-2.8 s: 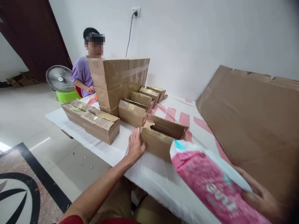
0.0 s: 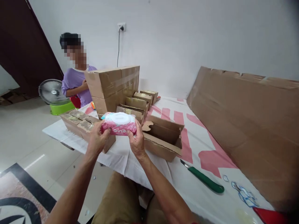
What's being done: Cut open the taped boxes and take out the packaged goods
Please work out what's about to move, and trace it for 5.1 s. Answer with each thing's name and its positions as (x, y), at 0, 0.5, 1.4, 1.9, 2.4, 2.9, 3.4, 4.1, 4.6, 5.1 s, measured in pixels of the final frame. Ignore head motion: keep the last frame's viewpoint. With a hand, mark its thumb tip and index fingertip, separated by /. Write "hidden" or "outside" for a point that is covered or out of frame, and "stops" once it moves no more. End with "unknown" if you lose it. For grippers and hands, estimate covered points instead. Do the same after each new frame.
pink wet wipes pack: (119, 124) (132, 130) (124, 130) (125, 128) (127, 127) (134, 116) (129, 113) hidden hidden hidden
small cardboard box with notched flaps: (163, 138) (163, 138) (163, 138) (163, 138) (172, 130) (171, 130) (143, 122) (129, 117) stops
small taped cardboard box: (96, 134) (96, 134) (96, 134) (96, 134) (96, 134) (96, 134) (96, 134) (96, 134) (116, 145) (156, 162)
left hand: (110, 128)/(110, 121) (123, 134)/(123, 127) (129, 142)/(123, 134) unknown
right hand: (129, 130)/(134, 117) (137, 136)/(141, 124) (134, 144)/(131, 137) (187, 164)/(194, 156) (182, 145)/(191, 126) (182, 146)/(193, 129) (149, 128)/(159, 115) (107, 146)/(112, 126) (131, 160)/(127, 136) (193, 175)/(192, 160)

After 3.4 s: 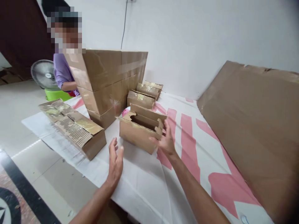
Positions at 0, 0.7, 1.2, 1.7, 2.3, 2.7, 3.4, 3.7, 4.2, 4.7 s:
small cardboard box with notched flaps: (142, 129) (125, 119) stops
small taped cardboard box: (85, 135) (85, 135) (101, 157) (153, 195) (154, 194) (151, 190) (155, 199) (153, 198) (153, 195) (152, 201)
green utility knife: (209, 210) (209, 210) (209, 210) (209, 210) (204, 219) (162, 202) (204, 218) hidden hidden hidden
left hand: (121, 146)/(116, 138) (64, 143)/(62, 138) (60, 154)/(49, 146) (134, 182)/(138, 175) (135, 179)/(139, 173) (130, 180)/(138, 174) (127, 190)/(130, 176) (129, 188)/(132, 173) (127, 183)/(136, 165) (119, 194)/(126, 200)
right hand: (149, 136)/(164, 119) (90, 155)/(100, 129) (117, 184)/(117, 148) (205, 221)/(204, 194) outside/(198, 206) (174, 216)/(169, 200) outside/(207, 214) outside/(184, 214) (167, 212)/(179, 207) (171, 219)/(160, 202)

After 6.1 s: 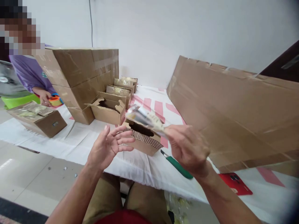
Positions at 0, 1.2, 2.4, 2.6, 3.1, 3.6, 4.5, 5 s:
white Super Meal pouches: (147, 120) (163, 100) (135, 92) (94, 133) (95, 125) (103, 119) (102, 117) (99, 121)
left hand: (113, 125)/(124, 126) (131, 90)/(138, 83) (102, 90)/(111, 80) (69, 131)/(75, 117) (83, 121)/(88, 123) (98, 123)/(96, 122) (108, 125)/(102, 120) (115, 140)/(111, 129)
right hand: (169, 136)/(161, 135) (177, 114)/(187, 98) (151, 108)/(157, 89) (118, 143)/(116, 129) (107, 129)/(107, 126) unknown

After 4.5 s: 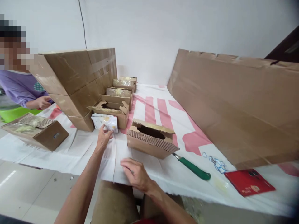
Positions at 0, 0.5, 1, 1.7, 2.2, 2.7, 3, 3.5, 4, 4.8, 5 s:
small taped cardboard box: (151, 139) (151, 139) (149, 140) (149, 139) (149, 140) (104, 134) (104, 133) (101, 133) (101, 133) (108, 122) (109, 120)
small taped cardboard box: (36, 131) (36, 131) (36, 131) (36, 131) (36, 131) (36, 131) (36, 131) (42, 133) (52, 149) (55, 152) (55, 152)
white Super Meal pouches: (105, 123) (102, 127) (100, 137) (110, 130) (104, 123) (104, 123) hidden hidden hidden hidden hidden
left hand: (111, 131)/(105, 125) (121, 146)/(116, 134) (101, 138)/(99, 136) (102, 126)/(104, 124) (122, 147)/(120, 133) (92, 141)/(79, 139) (88, 139)/(77, 138) (47, 132)/(43, 129) (57, 158)/(56, 155) (117, 131)/(100, 127) (119, 127)/(103, 124)
right hand: (124, 167)/(117, 164) (168, 157)/(175, 132) (161, 152)/(169, 128) (169, 158)/(172, 140) (162, 155)/(171, 130) (116, 144)/(125, 121) (117, 145)/(124, 127) (127, 149)/(130, 139) (127, 152)/(127, 141) stops

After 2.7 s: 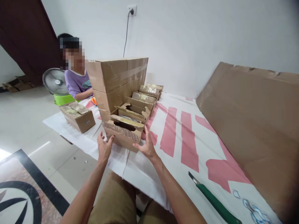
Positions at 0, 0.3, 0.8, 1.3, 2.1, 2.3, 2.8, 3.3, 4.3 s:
small taped cardboard box: (124, 133) (124, 131) (122, 131) (122, 131) (129, 123) (130, 121) stops
small taped cardboard box: (78, 116) (78, 116) (80, 118) (85, 132) (86, 135) (86, 135) (86, 135) (95, 137) (151, 156)
green utility knife: (213, 199) (213, 199) (213, 199) (213, 199) (213, 199) (213, 199) (213, 199) (213, 199) (209, 189)
left hand: (113, 135)/(103, 131) (109, 133)/(101, 129) (84, 118)/(82, 115) (86, 140)/(85, 138) (135, 133)/(121, 126) (137, 130)/(124, 123) (81, 124)/(64, 116) (90, 140)/(88, 134) (135, 150)/(137, 147)
right hand: (133, 145)/(145, 126) (132, 146)/(143, 131) (141, 153)/(145, 144) (140, 156)/(142, 146) (141, 157)/(140, 146) (141, 157)/(141, 146) (134, 152)/(133, 145) (109, 134)/(109, 132) (208, 192)/(203, 183)

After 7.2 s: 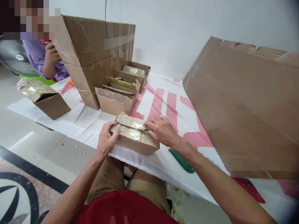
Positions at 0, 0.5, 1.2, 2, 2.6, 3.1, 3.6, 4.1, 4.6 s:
small taped cardboard box: (135, 134) (136, 130) (135, 132) (136, 130) (155, 118) (166, 102) stops
yellow snack box: hidden (133, 127) (133, 127) (135, 121) (213, 108) (209, 134) (146, 132) hidden (108, 124)
left hand: (117, 130)/(116, 123) (117, 131)/(119, 123) (119, 134)/(118, 134) (118, 145)/(112, 133) (141, 126)/(135, 119) (145, 132)/(141, 118) (125, 126)/(120, 113) (161, 97)/(169, 82) (99, 126)/(101, 122)
right hand: (148, 128)/(145, 125) (146, 114)/(145, 118) (144, 131)/(143, 133) (148, 130)/(143, 121) (211, 124)/(225, 111) (189, 134)/(190, 119) (169, 136)/(173, 116) (226, 128)/(259, 103) (127, 136)/(131, 120)

